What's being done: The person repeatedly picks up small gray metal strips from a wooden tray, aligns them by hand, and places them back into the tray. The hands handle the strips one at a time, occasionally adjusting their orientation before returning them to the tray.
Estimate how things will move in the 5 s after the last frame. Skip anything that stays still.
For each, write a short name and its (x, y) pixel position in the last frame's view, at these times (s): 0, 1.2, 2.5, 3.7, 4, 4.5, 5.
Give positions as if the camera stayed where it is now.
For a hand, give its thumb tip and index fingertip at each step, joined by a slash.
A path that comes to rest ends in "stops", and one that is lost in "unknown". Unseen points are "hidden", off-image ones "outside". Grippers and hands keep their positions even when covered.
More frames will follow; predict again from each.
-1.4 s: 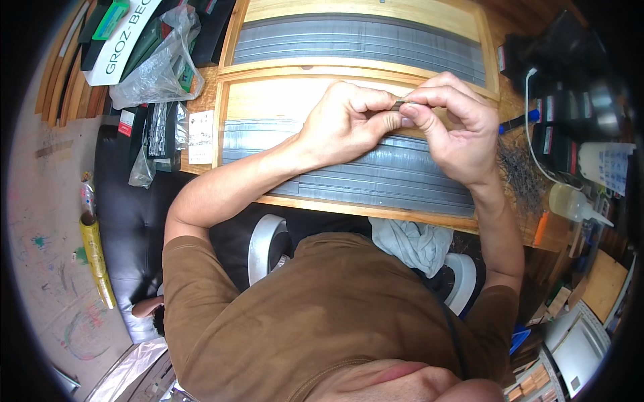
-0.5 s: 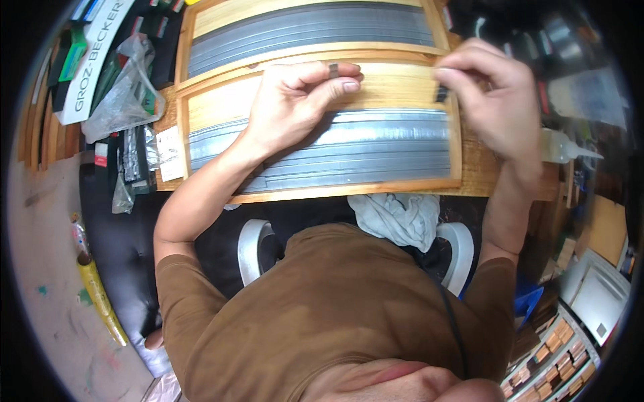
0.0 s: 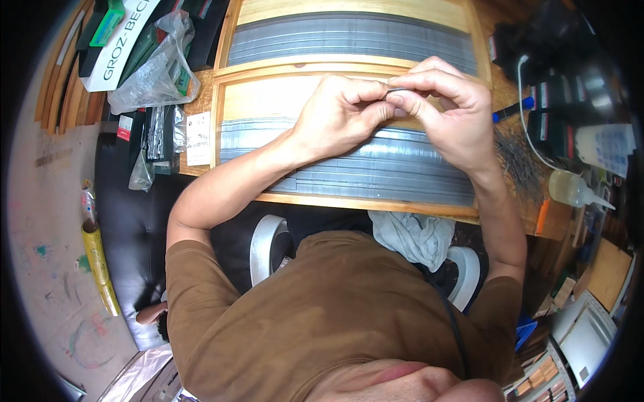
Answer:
left hand: (399, 110)/(406, 105) (400, 112)/(406, 107) (400, 103)/(402, 104) (401, 114)/(406, 112) (398, 113)/(404, 109) (400, 115)/(396, 122) (401, 118)/(407, 113)
right hand: (394, 96)/(391, 87) (399, 95)/(407, 90) (392, 105)/(388, 89) (388, 104)/(389, 90) (389, 104)/(386, 88) (395, 109)/(392, 95) (392, 109)/(388, 95)

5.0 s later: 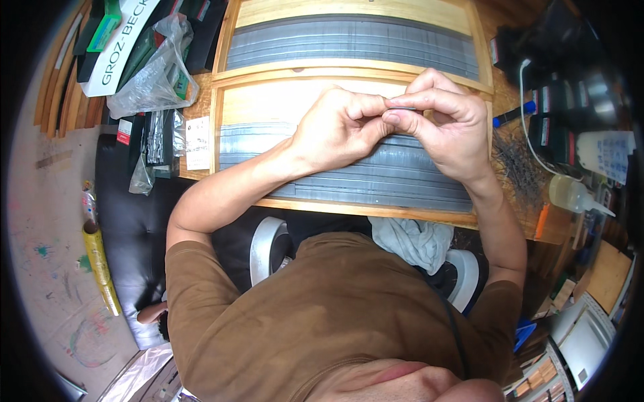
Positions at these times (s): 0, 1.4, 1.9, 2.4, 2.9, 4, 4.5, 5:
stack of thin gray metal strips: (394, 110) (395, 106) (391, 104) (391, 102) (389, 101) (387, 236) (381, 247) (378, 246)
left hand: (400, 125)/(406, 119) (397, 126)/(406, 115) (400, 123)/(406, 118) (397, 122)/(406, 117) (396, 123)/(407, 111) (397, 234)/(399, 235) (381, 253)/(381, 252) (379, 252)/(379, 250)
right hand: (390, 116)/(387, 102) (387, 114)/(387, 101) (390, 113)/(389, 103) (390, 111)/(392, 101) (391, 113)/(388, 102) (393, 221)/(387, 220) (375, 253)/(378, 245) (373, 252)/(375, 245)

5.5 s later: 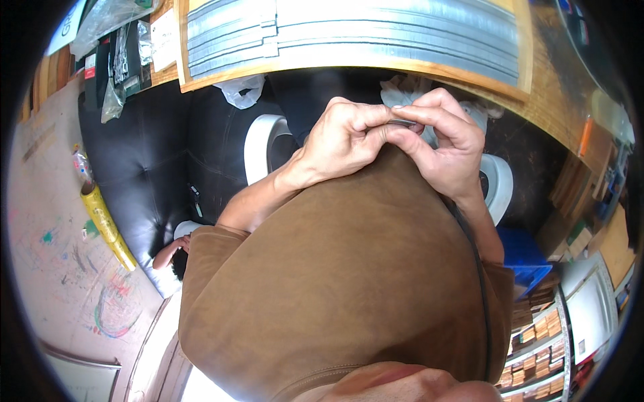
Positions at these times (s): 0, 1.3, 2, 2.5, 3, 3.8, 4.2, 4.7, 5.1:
right hand: (391, 130)/(394, 113) (391, 124)/(394, 114) (393, 125)/(393, 112) (406, 124)/(407, 103) (389, 127)/(391, 112) (393, 127)/(396, 115) stops

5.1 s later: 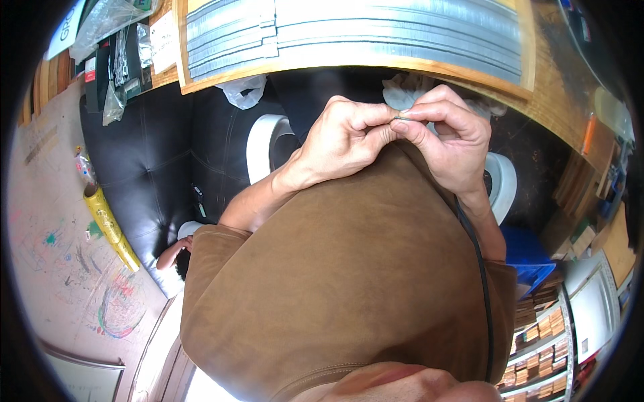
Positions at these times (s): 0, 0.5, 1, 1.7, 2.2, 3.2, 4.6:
stack of thin gray metal strips: (397, 118) (398, 117) (398, 117) (409, 111) (415, 111) (431, 114) (423, 135)
left hand: (404, 129)/(405, 126) (405, 128)/(410, 124) (405, 129)/(412, 124) (416, 121)/(424, 109) (434, 134)/(441, 123) (444, 116)/(447, 114) (439, 134)/(439, 137)
right hand: (397, 125)/(401, 116) (399, 120)/(402, 113) (401, 118)/(404, 113) (458, 116)/(461, 112) (552, 123)/(551, 121) (417, 162)/(415, 151) (427, 108)/(419, 102)

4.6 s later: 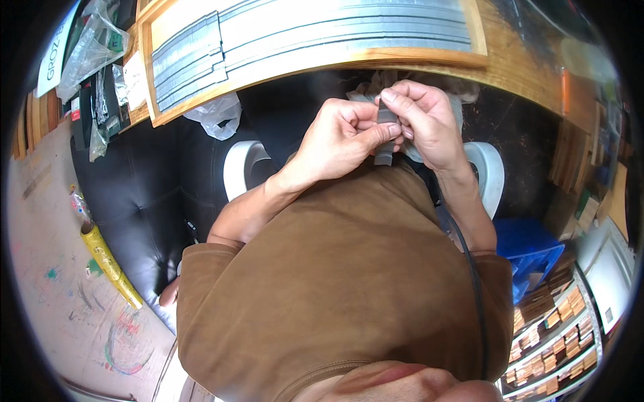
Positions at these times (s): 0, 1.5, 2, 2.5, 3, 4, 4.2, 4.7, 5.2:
stack of thin gray metal strips: (385, 132) (383, 120) (380, 120) (378, 113) (379, 120) (376, 131) (378, 126) (376, 114) (375, 126)
left hand: (401, 127)/(404, 131) (394, 126)/(395, 128) (391, 112)/(398, 114) (388, 103)/(397, 106) (392, 112)/(396, 111) (387, 127)/(393, 121) (389, 123)/(396, 116) (385, 104)/(395, 104) (387, 119)/(393, 115)
right hand: (384, 103)/(376, 100) (389, 101)/(380, 99) (384, 90)/(371, 90) (382, 85)/(373, 90) (379, 93)/(366, 89) (375, 107)/(367, 103) (377, 97)/(370, 96) (377, 85)/(371, 91) (378, 103)/(369, 98)

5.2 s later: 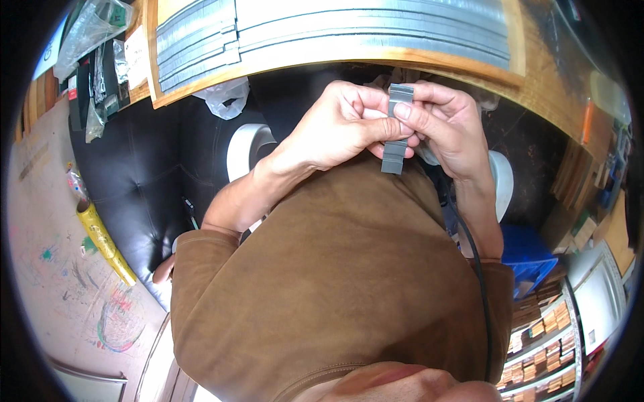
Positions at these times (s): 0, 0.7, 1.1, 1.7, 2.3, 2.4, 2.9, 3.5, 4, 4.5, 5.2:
stack of thin gray metal strips: (397, 129) (391, 135) (392, 135) (393, 135) (396, 130) (388, 125) (398, 133) (393, 139) (394, 115) (393, 135) (395, 140)
left hand: (411, 124)/(416, 119) (408, 131)/(413, 125) (408, 132)/(413, 126) (409, 132)/(416, 127) (406, 133)/(410, 128) (403, 126)/(408, 120) (411, 130)/(417, 127) (406, 134)/(413, 131) (409, 103)/(415, 106) (406, 133)/(412, 127) (407, 136)/(413, 130)
right hand: (403, 104)/(394, 97) (406, 113)/(406, 89) (406, 112)/(407, 89) (411, 110)/(406, 101) (434, 108)/(428, 104) (524, 102)/(521, 92) (442, 109)/(437, 102) (404, 114)/(402, 105) (405, 85)/(393, 79) (396, 110)/(390, 92) (400, 112)/(395, 93)

